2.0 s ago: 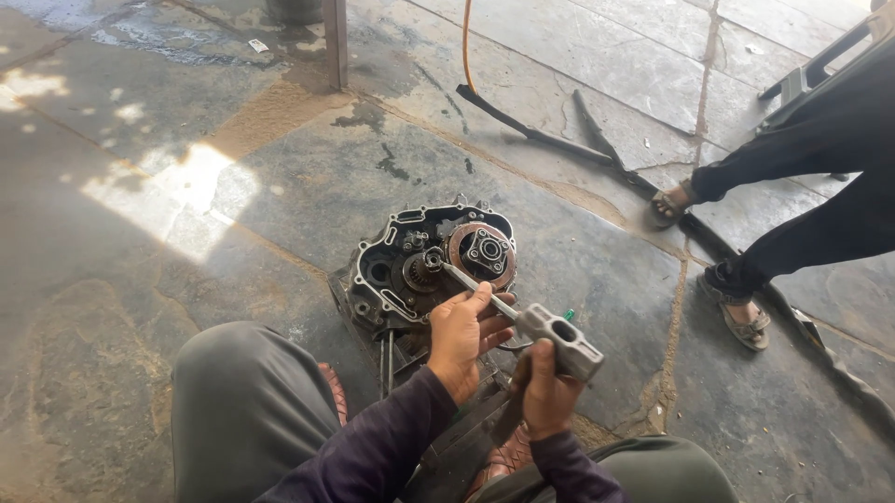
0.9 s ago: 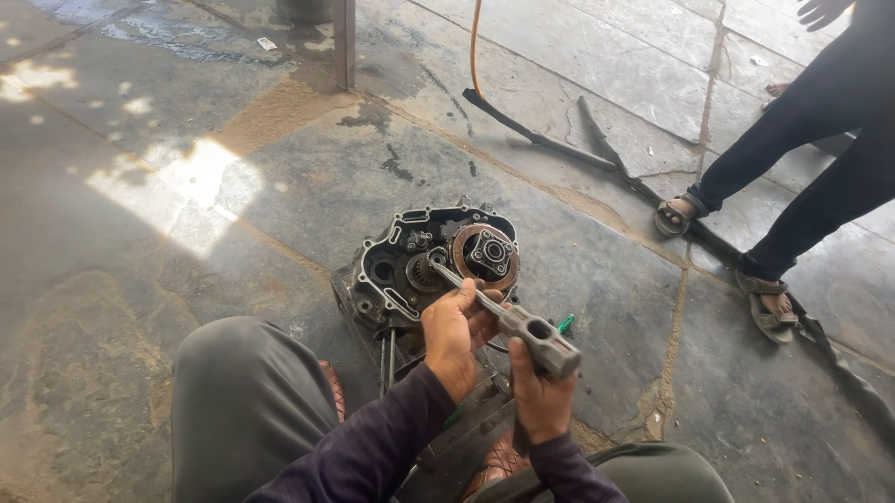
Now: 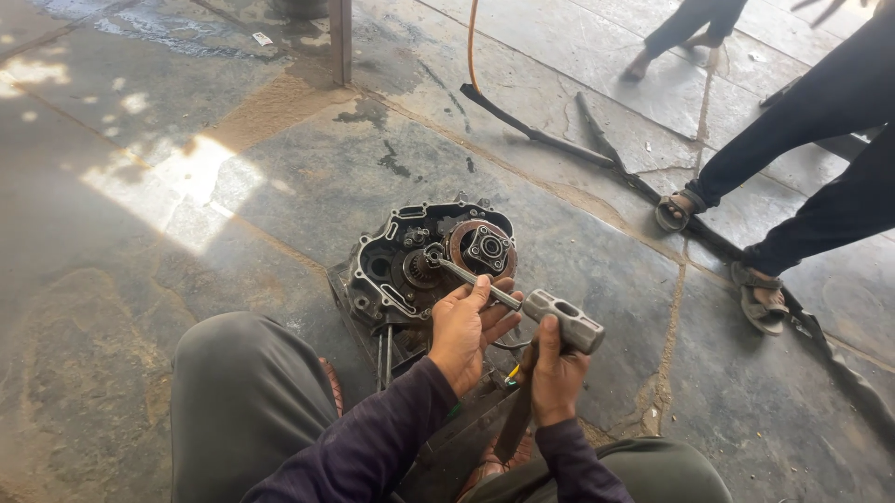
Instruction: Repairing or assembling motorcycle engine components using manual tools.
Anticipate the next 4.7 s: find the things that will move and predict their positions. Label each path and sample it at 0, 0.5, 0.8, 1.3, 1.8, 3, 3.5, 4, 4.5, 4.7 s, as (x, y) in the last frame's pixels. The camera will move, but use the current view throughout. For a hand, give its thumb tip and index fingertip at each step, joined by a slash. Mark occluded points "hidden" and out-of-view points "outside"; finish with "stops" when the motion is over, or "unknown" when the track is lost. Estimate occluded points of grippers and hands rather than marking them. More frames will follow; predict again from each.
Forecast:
steel club hammer with dark handle: (561, 323) (565, 334) (585, 338) (583, 332) (590, 331) (589, 334) (569, 336) (549, 318) (577, 333) (573, 330)
right hand: (549, 321)/(538, 335) (552, 332)/(540, 332) (576, 331)/(552, 348) (574, 326)/(552, 337) (582, 325)/(558, 341) (576, 327)/(554, 344) (552, 334)/(543, 333) (533, 321)/(531, 315) (560, 331)/(550, 321) (556, 327)/(550, 322)

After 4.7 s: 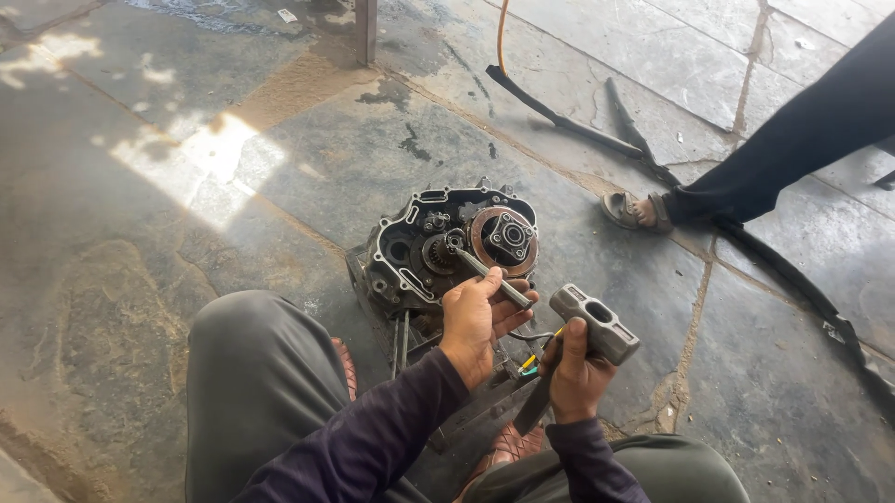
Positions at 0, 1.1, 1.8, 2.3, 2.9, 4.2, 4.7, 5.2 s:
steel club hammer with dark handle: (593, 326) (554, 332) (599, 331) (602, 329) (594, 325) (607, 323) (595, 318) (589, 300)
left hand: (491, 269)/(514, 276) (483, 267)/(506, 272) (500, 273)/(521, 276) (505, 271)/(526, 275) (508, 271)/(524, 270) (510, 263)/(527, 271) stops
right hand: (575, 322)/(569, 316) (527, 331)/(537, 319) (581, 324)/(579, 315) (582, 320)/(580, 311) (577, 322)/(569, 326) (596, 317)/(574, 332) (582, 317)/(564, 328) (585, 298)/(560, 320)

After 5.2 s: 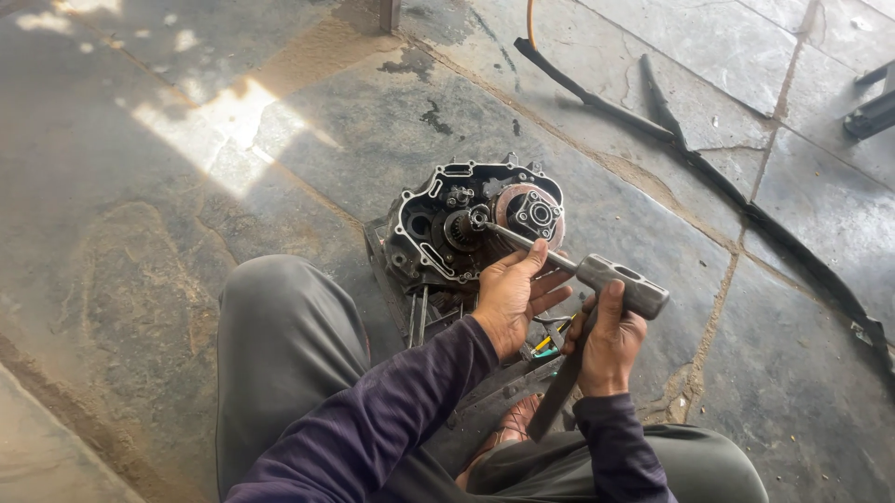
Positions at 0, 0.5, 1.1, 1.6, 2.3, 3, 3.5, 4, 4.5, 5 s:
steel club hammer with dark handle: (621, 288) (632, 290) (629, 281) (661, 265) (645, 278) (636, 279) (656, 276) (654, 280) (636, 274) (636, 277)
left hand: (540, 243)/(553, 251) (543, 239)/(556, 248) (546, 236)/(558, 243) (547, 229)/(560, 238) (558, 243)/(568, 254) (551, 239)/(562, 251) stops
right hand: (618, 285)/(587, 307) (629, 292)/(591, 313) (627, 283)/(594, 306) (654, 267)/(619, 283) (634, 278)/(609, 295) (626, 278)/(602, 301) (649, 276)/(619, 296) (646, 279)/(619, 287) (631, 275)/(605, 299) (627, 277)/(598, 284)

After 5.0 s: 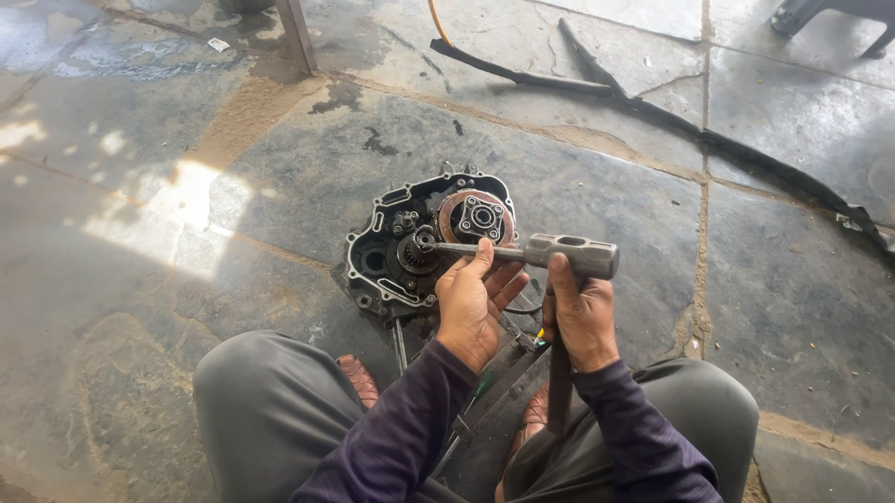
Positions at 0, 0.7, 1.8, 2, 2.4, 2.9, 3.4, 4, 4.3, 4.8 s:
steel club hammer with dark handle: (571, 257) (560, 282) (585, 276) (575, 265) (568, 243) (584, 227) (560, 239) (584, 268) (615, 287) (557, 289)
right hand: (558, 261)/(542, 273) (545, 290)/(536, 284) (576, 279)/(559, 303) (564, 269)/(551, 292) (559, 246)/(550, 272) (583, 225)/(558, 259) (564, 244)/(536, 267) (548, 303)/(549, 324) (580, 301)/(567, 340) (512, 328)/(527, 350)

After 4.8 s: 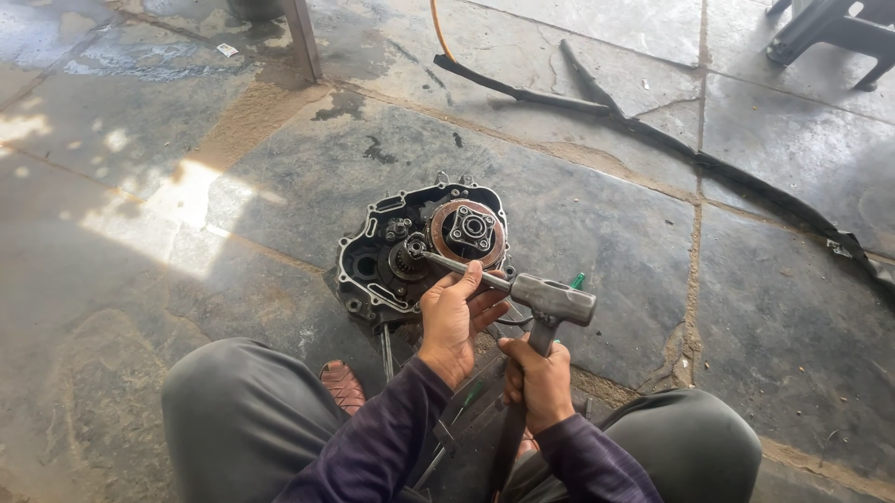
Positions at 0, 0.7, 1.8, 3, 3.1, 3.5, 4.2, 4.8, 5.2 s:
steel club hammer with dark handle: (551, 302) (537, 308) (580, 316) (568, 310) (568, 311) (575, 309) (552, 300) (536, 293) (569, 306)
left hand: (474, 264)/(489, 268) (454, 258)/(468, 258) (465, 266)/(480, 268) stops
right hand: (504, 339)/(518, 362) (500, 348)/(511, 366) (524, 332)/(532, 350) (522, 329)/(530, 350) (522, 328)/(530, 350) (530, 322)/(533, 339) (519, 318)/(521, 338) (526, 313)/(521, 337) (565, 332)/(535, 345)

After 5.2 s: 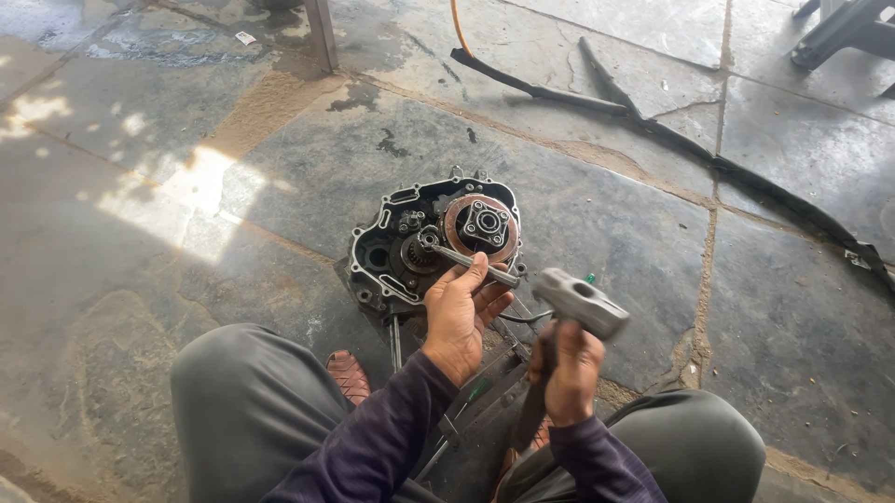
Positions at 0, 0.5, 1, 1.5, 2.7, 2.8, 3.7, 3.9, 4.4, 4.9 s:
steel club hammer with dark handle: (579, 305) (586, 304) (586, 302) (566, 290) (512, 338) (514, 342) (567, 323) (573, 317) (570, 294) (574, 292)
steel chisel punch: (475, 265) (481, 270) (480, 262) (480, 261) (454, 273) (455, 272) (475, 272) (475, 268) stops
left hand: (480, 258)/(489, 261) (484, 262)/(494, 267) (485, 253)/(496, 258) (484, 251)/(496, 255) (455, 261)/(469, 265) (453, 264)/(467, 269) (481, 263)/(493, 267) (482, 261)/(494, 266) (486, 254)/(496, 259) (487, 256)/(495, 258)
right hand: (574, 330)/(543, 343) (585, 326)/(550, 341) (585, 321)/(550, 339) (569, 312)/(540, 333) (495, 359)/(493, 331) (501, 364)/(495, 336) (565, 343)/(529, 346) (577, 341)/(533, 349) (584, 313)/(537, 339) (588, 307)/(538, 332)

